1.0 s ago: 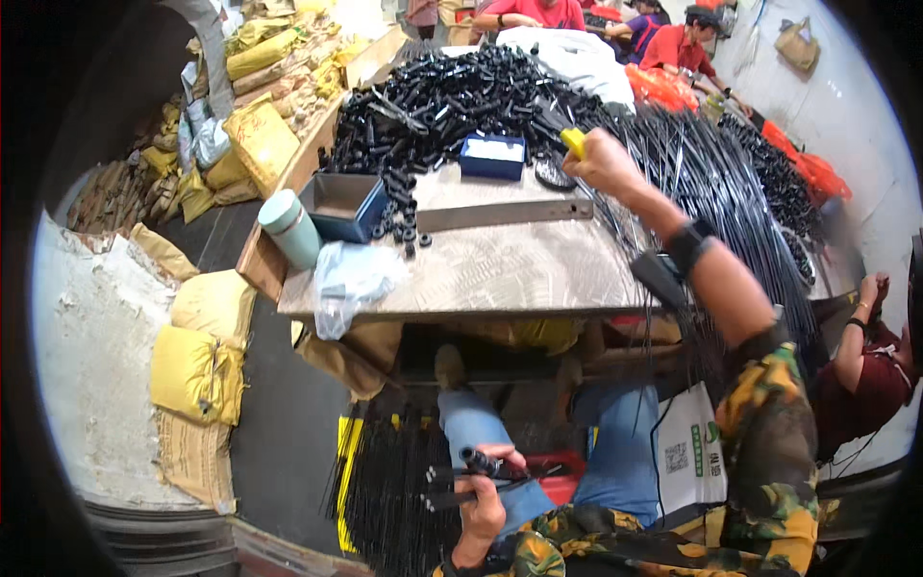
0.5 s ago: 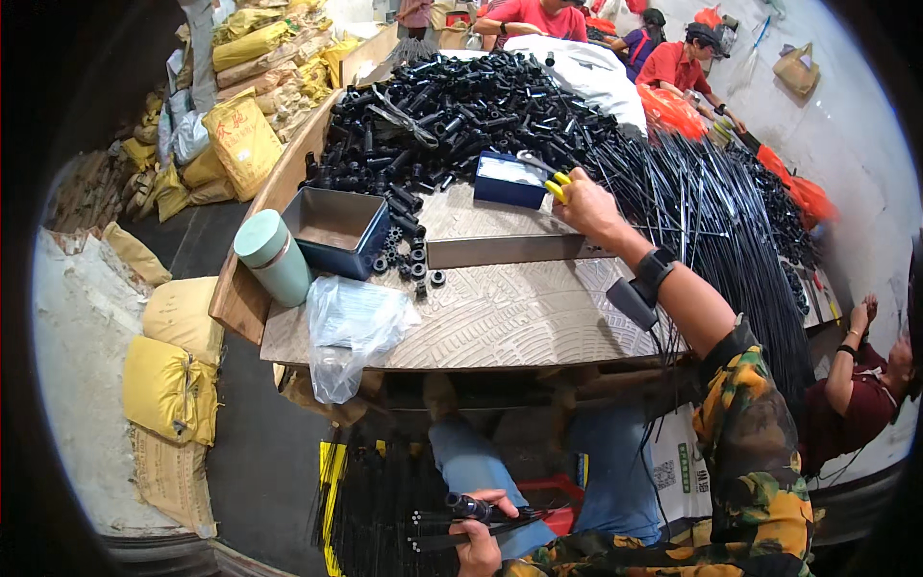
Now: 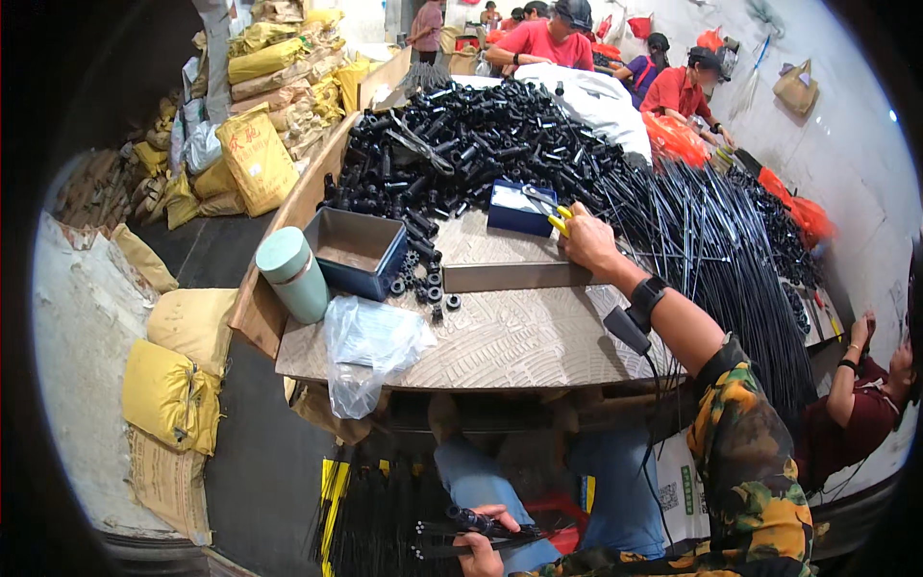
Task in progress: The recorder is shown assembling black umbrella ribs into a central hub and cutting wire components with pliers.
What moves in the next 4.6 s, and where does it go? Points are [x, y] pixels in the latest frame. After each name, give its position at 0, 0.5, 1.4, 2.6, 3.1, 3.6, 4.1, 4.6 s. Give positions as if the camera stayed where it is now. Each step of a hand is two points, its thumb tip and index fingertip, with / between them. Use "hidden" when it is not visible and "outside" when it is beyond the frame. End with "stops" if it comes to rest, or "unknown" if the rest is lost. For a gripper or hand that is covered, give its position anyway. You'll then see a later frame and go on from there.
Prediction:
yellow-handled pliers: [551, 212] [552, 210] [571, 542] [674, 518] [667, 517] [652, 507] [617, 544] [630, 540]
black umbrella rib and hub assembly: [470, 529] [460, 526] outside outside outside outside outside outside
left hand: [465, 533]/[498, 507] [458, 531]/[488, 504] outside/[559, 546] outside/[617, 562] outside/[615, 563] outside/[596, 554] outside/[591, 547] outside/[588, 536]
right hand: [564, 240]/[569, 237] [565, 236]/[571, 234] [589, 557]/[591, 545] outside/[629, 570] outside/[631, 566] outside/[613, 563] [664, 531]/[648, 521] [670, 523]/[666, 497]

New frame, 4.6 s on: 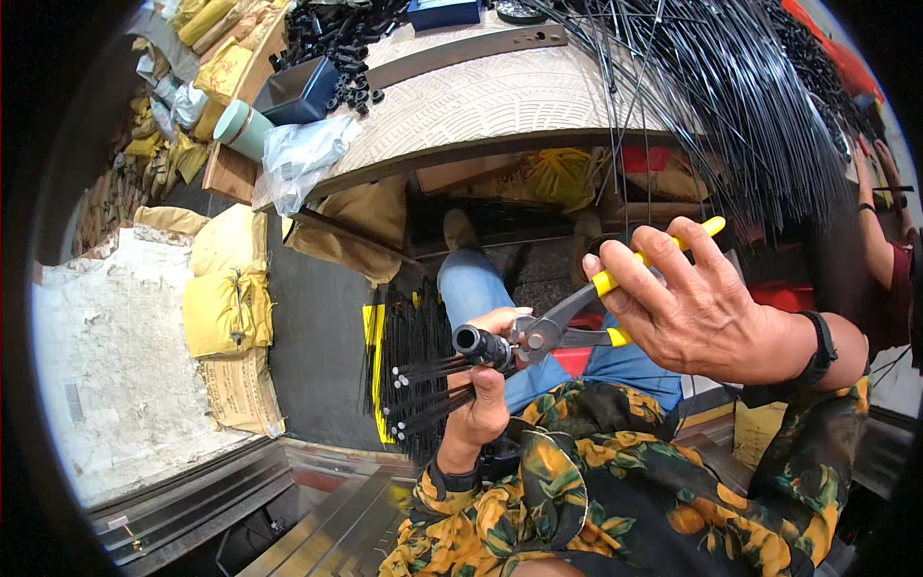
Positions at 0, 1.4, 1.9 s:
yellow-handled pliers: [568, 325] [547, 345] [569, 360]
black umbrella rib and hub assembly: [473, 361] [450, 381] [468, 397]
left hand: [486, 380]/[514, 312] [456, 392]/[500, 320] [478, 414]/[518, 355]
right hand: [628, 310]/[616, 267] [619, 345]/[600, 325] [636, 371]/[622, 346]

